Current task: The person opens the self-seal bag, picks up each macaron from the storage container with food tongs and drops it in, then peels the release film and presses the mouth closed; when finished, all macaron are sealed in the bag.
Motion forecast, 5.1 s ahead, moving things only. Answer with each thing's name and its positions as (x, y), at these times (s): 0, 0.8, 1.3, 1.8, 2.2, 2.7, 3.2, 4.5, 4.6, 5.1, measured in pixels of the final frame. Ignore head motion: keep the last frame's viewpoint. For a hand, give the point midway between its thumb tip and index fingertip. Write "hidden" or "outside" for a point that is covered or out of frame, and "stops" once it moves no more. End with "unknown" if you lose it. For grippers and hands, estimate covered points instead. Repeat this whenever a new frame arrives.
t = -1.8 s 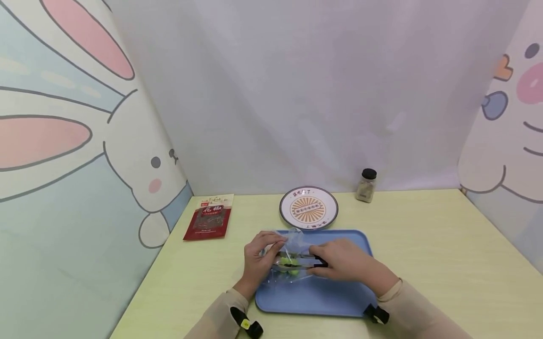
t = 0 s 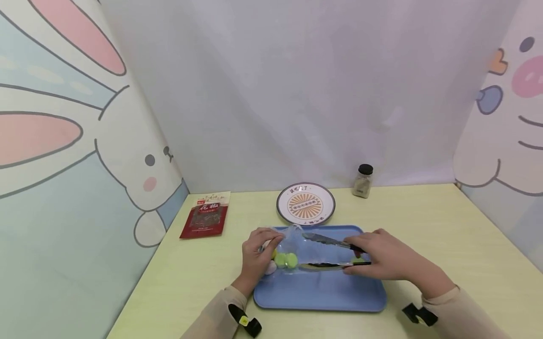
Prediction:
metal tongs with black handles: (350, 255) (399, 266) (400, 266) (401, 270) (398, 269) (399, 267) (396, 262) (321, 252) (319, 254) (319, 255)
green macaron: hidden (358, 265) (358, 265) (360, 262) (357, 261) (357, 258) (352, 249) (283, 252) (281, 254) (280, 256)
right hand: (347, 263) (400, 277) (401, 275) (404, 278) (402, 277) (402, 278) (399, 274) (320, 260) (317, 262) (314, 264)

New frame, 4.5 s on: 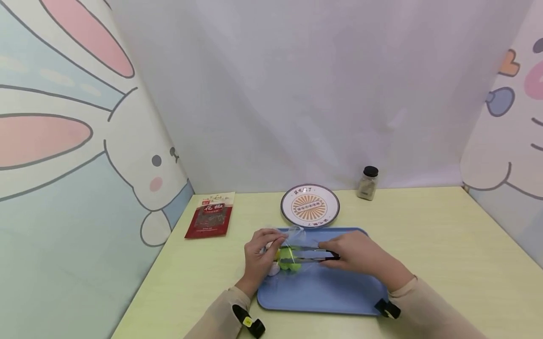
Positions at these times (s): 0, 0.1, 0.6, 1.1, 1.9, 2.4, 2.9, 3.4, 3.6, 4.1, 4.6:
clear self-seal bag: (292, 256) (292, 256) (291, 256) (293, 257) (297, 257) (298, 259) (297, 259) (297, 260) (296, 259) (294, 253) (306, 226)
metal tongs with black handles: (325, 254) (322, 256) (322, 259) (328, 256) (397, 236) (414, 245) (404, 248) stops
left hand: (285, 242) (285, 242) (284, 243) (286, 243) (288, 243) (289, 236) (291, 219) (311, 237) (313, 238) (287, 213) (271, 203)
right hand: (323, 263) (320, 264) (318, 266) (327, 262) (396, 240) (418, 247) (380, 243) (313, 291) (314, 291) (328, 262) (349, 191)

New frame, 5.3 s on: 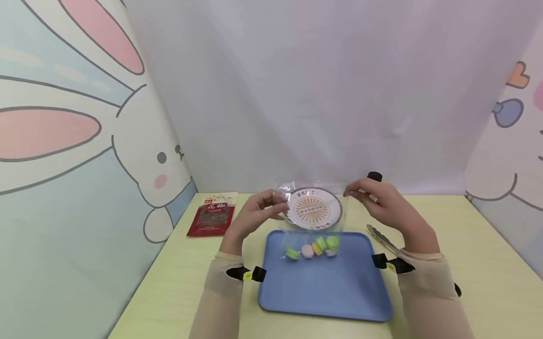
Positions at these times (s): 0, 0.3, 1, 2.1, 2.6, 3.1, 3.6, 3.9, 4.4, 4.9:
clear self-seal bag: (312, 224) (312, 223) (313, 232) (311, 237) (311, 236) (308, 238) (308, 239) (309, 239) (310, 233) (301, 227)
thin clear release film strip: hidden hidden hidden hidden hidden hidden hidden hidden (308, 195) (322, 188)
left hand: (286, 207) (291, 202) (299, 206) (296, 216) (298, 209) (295, 207) (294, 212) (292, 217) (295, 211) (284, 206)
right hand: (354, 197) (334, 180) (292, 204) (298, 206) (305, 197) (300, 203) (291, 208) (296, 206) (320, 187) (349, 174)

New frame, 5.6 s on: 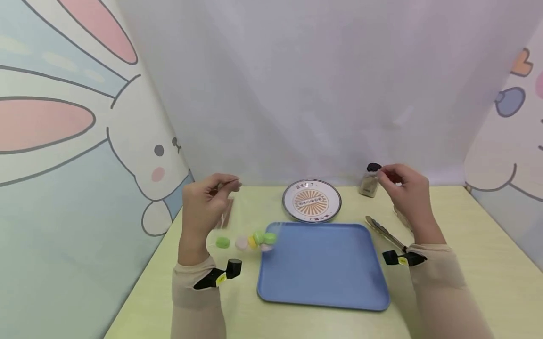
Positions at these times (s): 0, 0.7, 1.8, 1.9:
clear self-seal bag: (249, 218) (247, 218) (259, 223) (264, 224)
thin clear release film strip: (376, 186) (365, 248) hidden hidden
left hand: (236, 183) (229, 182) (251, 190) (257, 192)
right hand: (384, 174) (357, 226) (336, 206) (327, 202)

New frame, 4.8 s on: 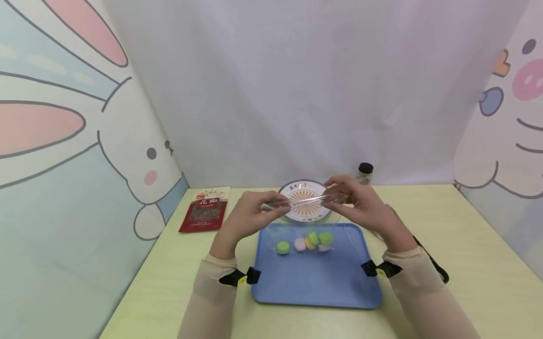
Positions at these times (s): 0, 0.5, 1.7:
left hand: (289, 210) (288, 210) (275, 207)
right hand: (329, 198) (322, 208) (349, 206)

